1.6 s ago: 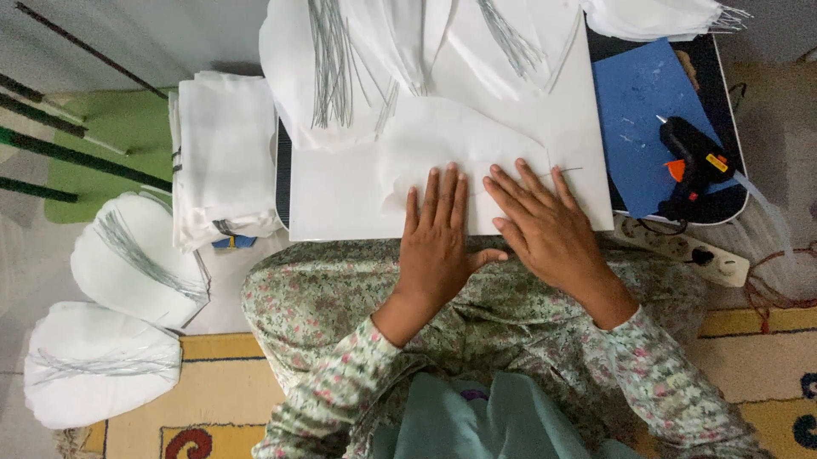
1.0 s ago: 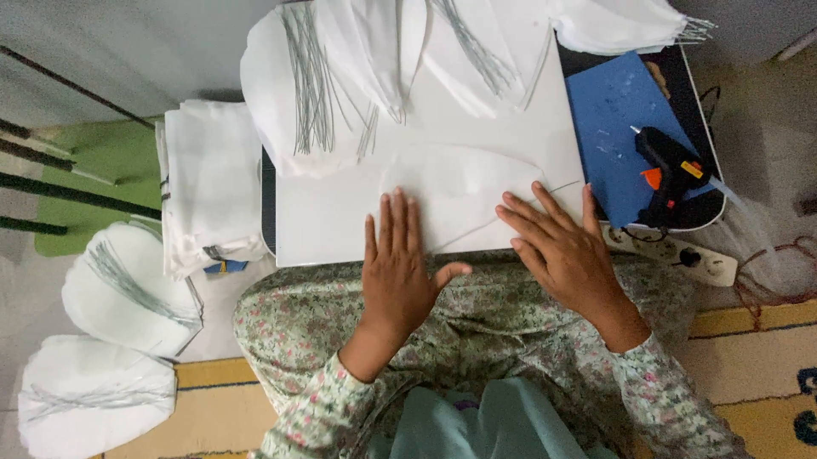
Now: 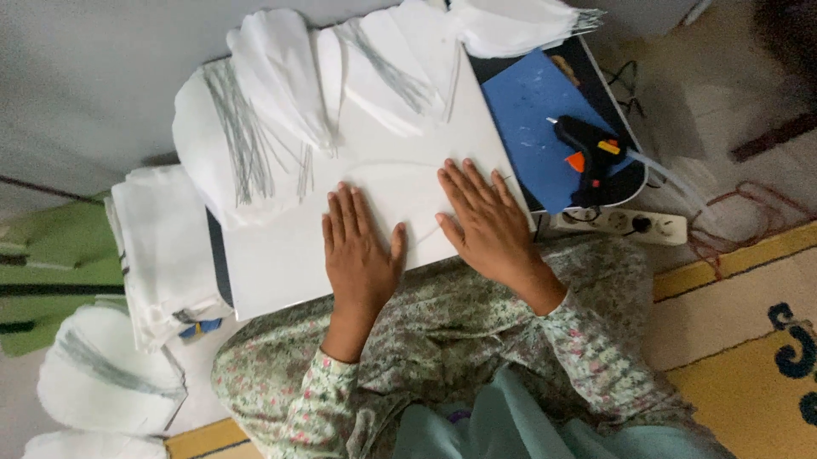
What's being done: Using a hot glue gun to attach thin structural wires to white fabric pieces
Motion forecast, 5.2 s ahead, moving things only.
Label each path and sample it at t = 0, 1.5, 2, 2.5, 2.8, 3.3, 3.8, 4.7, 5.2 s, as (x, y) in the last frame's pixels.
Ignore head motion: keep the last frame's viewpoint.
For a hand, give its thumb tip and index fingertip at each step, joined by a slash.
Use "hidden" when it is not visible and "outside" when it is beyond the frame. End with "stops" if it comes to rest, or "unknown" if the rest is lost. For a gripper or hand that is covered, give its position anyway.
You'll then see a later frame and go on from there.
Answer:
white fabric petal with attached wire: (411, 207) (408, 202) (408, 202) (410, 211) (414, 225) (394, 265) (453, 248) (428, 203) (422, 211)
left hand: (403, 224)/(355, 189) (409, 202)/(354, 172) (400, 211)/(350, 174) (418, 270)/(428, 236) (404, 274)/(416, 260) (423, 310)/(426, 293) (400, 237)/(408, 223) (363, 199)/(364, 191) (358, 210)/(356, 192)
right hand: (439, 215)/(441, 171) (647, 188)/(652, 163) (500, 143)/(494, 129) (524, 206)/(517, 201) (531, 273)/(534, 268) (499, 349)/(495, 337) (483, 214)/(475, 203) (434, 115)/(440, 113) (469, 103)/(484, 111)

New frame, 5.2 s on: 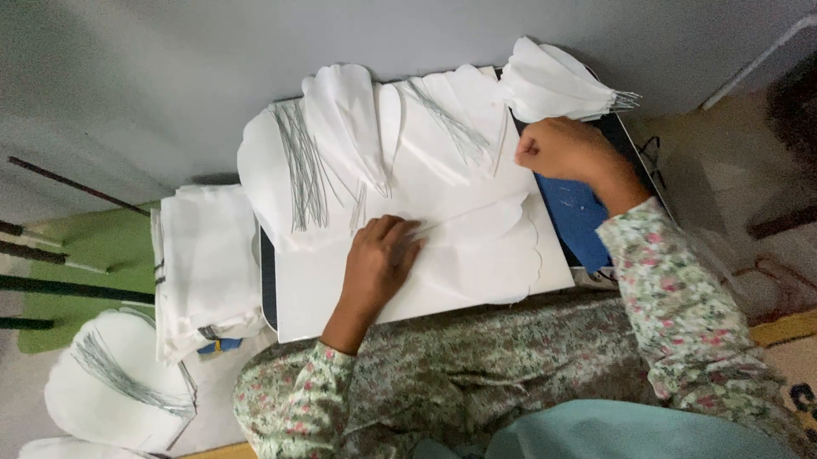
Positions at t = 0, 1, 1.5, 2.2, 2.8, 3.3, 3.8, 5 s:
single thin gray wire: hidden (497, 264) (496, 266) (475, 255) (457, 256) (466, 247) (481, 252) (494, 257)
left hand: (416, 243)/(417, 226) (456, 222)/(454, 208) (457, 230)/(454, 217) (430, 229)/(428, 220) (412, 233)/(410, 226) (391, 231)/(388, 221) (406, 247)/(403, 235) (403, 259)/(400, 246)
right hand: (524, 157)/(534, 165) (556, 297)/(545, 294) (543, 308)/(535, 303) (534, 296)/(532, 295) (529, 295)/(527, 294) (544, 296)/(547, 245) (582, 260)/(576, 251) (592, 252)/(589, 248)

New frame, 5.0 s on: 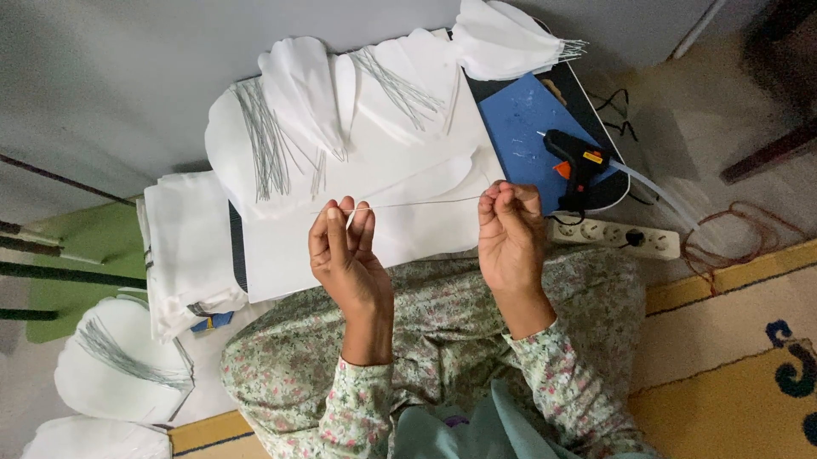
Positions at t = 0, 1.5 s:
left hand: (326, 211)/(328, 203) (351, 218)/(354, 214)
right hand: (510, 191)/(507, 188) (482, 194)/(500, 195)

